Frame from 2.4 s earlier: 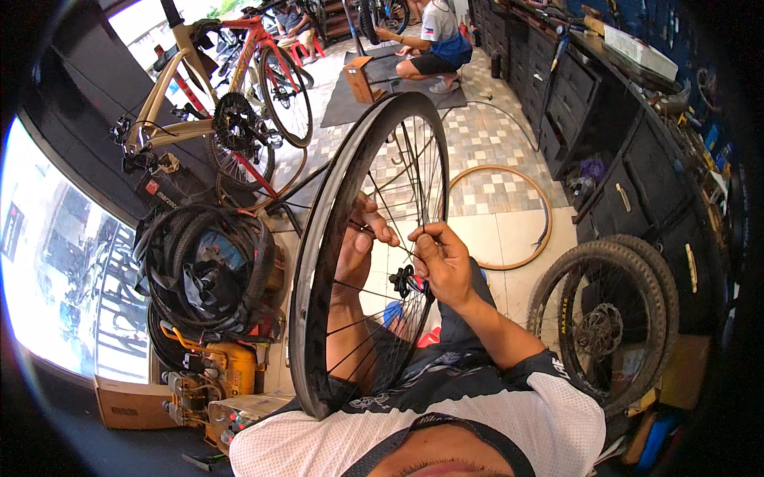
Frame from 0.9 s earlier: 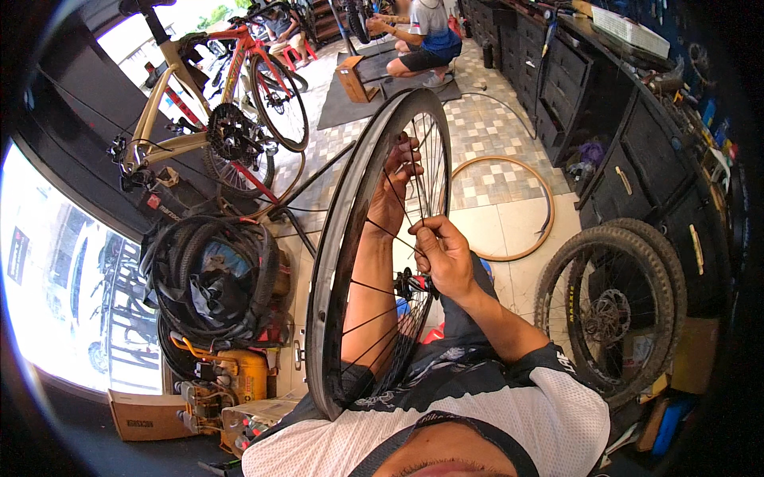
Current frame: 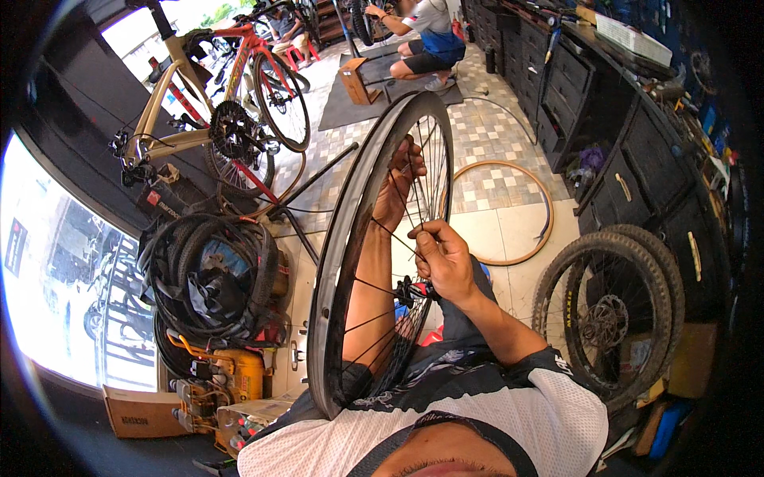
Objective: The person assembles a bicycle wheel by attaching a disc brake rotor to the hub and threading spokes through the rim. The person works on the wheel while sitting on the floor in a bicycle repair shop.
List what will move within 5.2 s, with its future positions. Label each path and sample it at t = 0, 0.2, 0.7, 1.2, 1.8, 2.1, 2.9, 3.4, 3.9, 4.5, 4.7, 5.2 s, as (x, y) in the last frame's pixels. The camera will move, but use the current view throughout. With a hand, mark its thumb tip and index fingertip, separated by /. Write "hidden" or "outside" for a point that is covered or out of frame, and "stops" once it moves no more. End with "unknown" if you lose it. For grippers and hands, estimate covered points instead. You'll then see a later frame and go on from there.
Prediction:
left hand: (396, 147)/(406, 139) (394, 148)/(404, 139) (388, 149)/(395, 136) (390, 146)/(402, 137) (397, 147)/(408, 140) (393, 143)/(419, 139) (409, 144)/(417, 138) (410, 142)/(413, 138) (399, 141)/(421, 142) (409, 146)/(416, 145) (403, 146)/(419, 143) (394, 148)/(407, 143)

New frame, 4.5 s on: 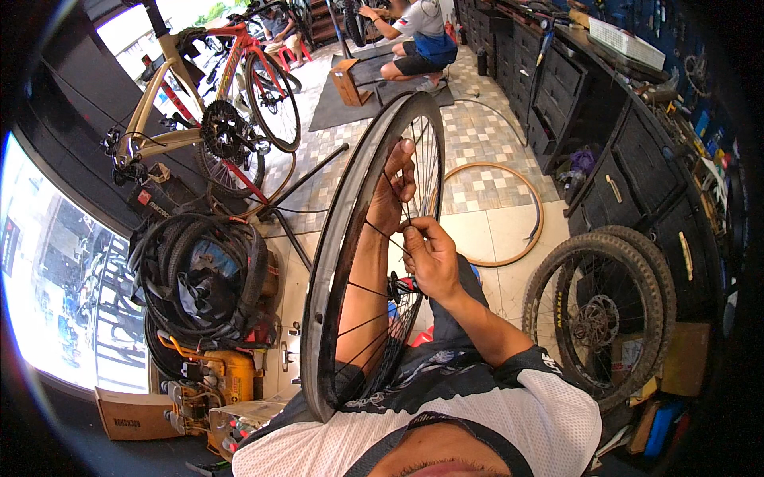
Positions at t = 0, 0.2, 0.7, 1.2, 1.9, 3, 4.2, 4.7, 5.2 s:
black spoked bicycle wheel: (374, 254) (375, 253) (371, 254) (370, 254) (372, 255) (330, 255) (333, 234) stops
left hand: (401, 147)/(408, 145) (395, 146)/(411, 143) (386, 148)/(399, 143) (383, 148)/(400, 142) (360, 169)/(390, 144) (220, 302)/(203, 245) (276, 253)/(260, 236) (326, 233)/(329, 233) (334, 243)/(349, 250)
right hand: (407, 232)/(399, 231) (406, 232)/(399, 232) (402, 232)/(395, 232) (402, 232)/(398, 234) (401, 231)/(394, 232) (398, 83)/(397, 89) (395, 92)/(430, 103) (411, 91)/(439, 101) (418, 106)/(433, 85)

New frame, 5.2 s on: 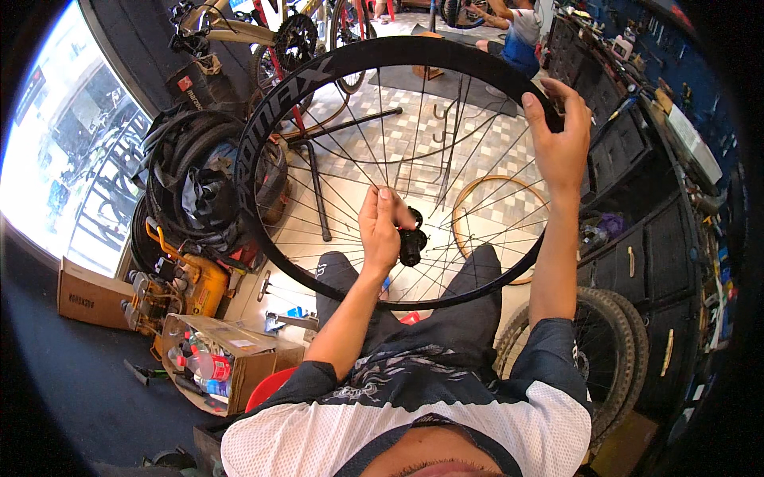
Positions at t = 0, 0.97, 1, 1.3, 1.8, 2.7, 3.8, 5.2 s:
black spoked bicycle wheel: (400, 176) (409, 185) (409, 183) (416, 183) (424, 187) (427, 192) (431, 198) (432, 199)
left hand: (386, 188)/(396, 202) (385, 217)/(393, 225) (385, 215)/(394, 224) (382, 213)/(391, 221) (379, 217)/(388, 227) (395, 275)/(329, 224) (478, 138)/(461, 121) (479, 141)/(467, 128)
right hand: (529, 98)/(547, 88) (484, 183)/(504, 158) (480, 181)/(502, 153) (467, 165)/(486, 133) (508, 181)/(521, 161) (527, 210)/(511, 205) (493, 208)/(484, 198) (495, 218)/(505, 216)

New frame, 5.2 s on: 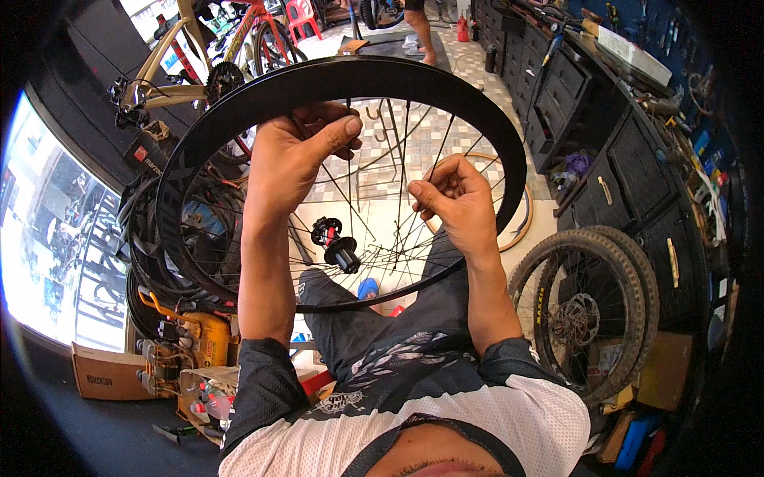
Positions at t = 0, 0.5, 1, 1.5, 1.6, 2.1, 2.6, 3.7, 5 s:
black spoked bicycle wheel: (343, 187) (338, 187) (334, 188) (331, 192) (329, 192) (331, 191) (332, 191) (323, 189) (325, 190)
thin black spoke: hidden hidden hidden hidden hidden hidden (366, 183) (372, 182) (538, 126)
left hand: (356, 122)/(349, 116) (355, 121)/(349, 116) (356, 125)/(349, 118) (359, 125)/(352, 116) (358, 124)/(352, 115) (358, 126)/(351, 116) (358, 108)/(354, 96) (364, 105)/(365, 99) (358, 107)/(359, 99)
right hand: (413, 186)/(425, 181) (433, 210)/(417, 199) (441, 265)/(398, 282) (499, 368)/(461, 365) (624, 298)/(582, 311) (351, 202)/(345, 187) (357, 204)/(364, 198) (358, 213)/(364, 208) (543, 151)/(532, 150)

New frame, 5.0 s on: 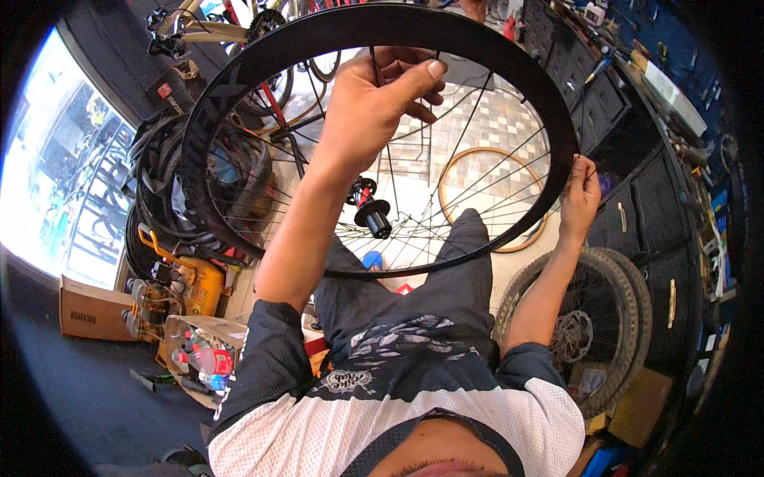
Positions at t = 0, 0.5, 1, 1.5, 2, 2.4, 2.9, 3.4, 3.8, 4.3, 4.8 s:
thin black spoke: (581, 137) (585, 146) (575, 95) (561, 84) (580, 199) (435, 269) (420, 269) (419, 270) (392, 280) (388, 273) (376, 247)
left hand: (437, 69)/(433, 63) (351, 203)/(321, 172) (384, 201)/(356, 174) (382, 213)/(354, 189) (385, 216)/(362, 196) (382, 206)/(365, 192) (381, 214)/(372, 194) (381, 216)/(369, 192) (377, 217)/(368, 195) (374, 217)/(371, 196) (367, 214)/(364, 191)
right hand: (582, 161)/(571, 158) (589, 156)/(578, 150) (576, 97)/(568, 96) (551, 76)/(544, 77) (593, 154)/(581, 133) (422, 265)/(408, 223) (410, 258)/(397, 227) (409, 257)/(398, 228) (384, 237)/(383, 218) (397, 336)/(396, 315) (381, 300)/(381, 289)

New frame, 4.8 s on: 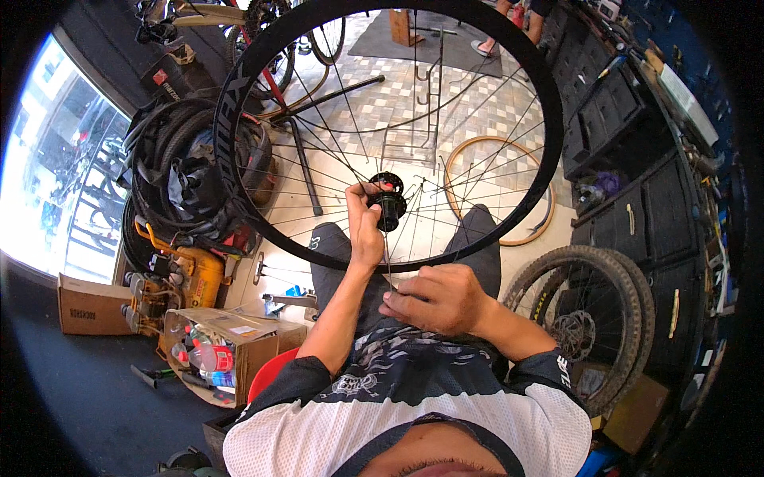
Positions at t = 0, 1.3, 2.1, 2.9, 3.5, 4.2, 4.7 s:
thin black spoke: (388, 253) (382, 164) (391, 146) (403, 132) stops
left hand: (376, 212)/(374, 186) (378, 222)/(375, 201) (383, 205)/(388, 196) (375, 201)/(381, 196) (373, 203)/(383, 199) stops
right hand: (392, 309)/(392, 300) (380, 150)/(389, 159) (402, 122)/(382, 128) (469, 238)/(464, 237) (427, 188)/(407, 187) (428, 190)/(408, 188) (421, 191)/(409, 184)

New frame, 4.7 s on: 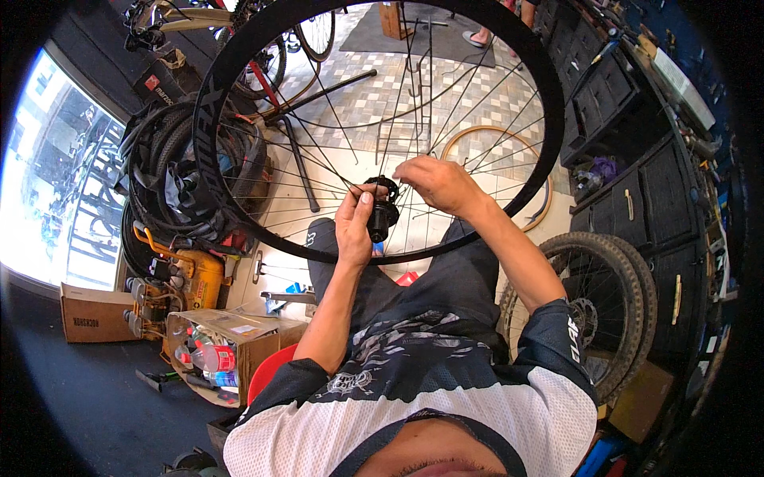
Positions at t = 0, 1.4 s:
right hand: (412, 182)/(400, 175) (401, 320)/(387, 318)

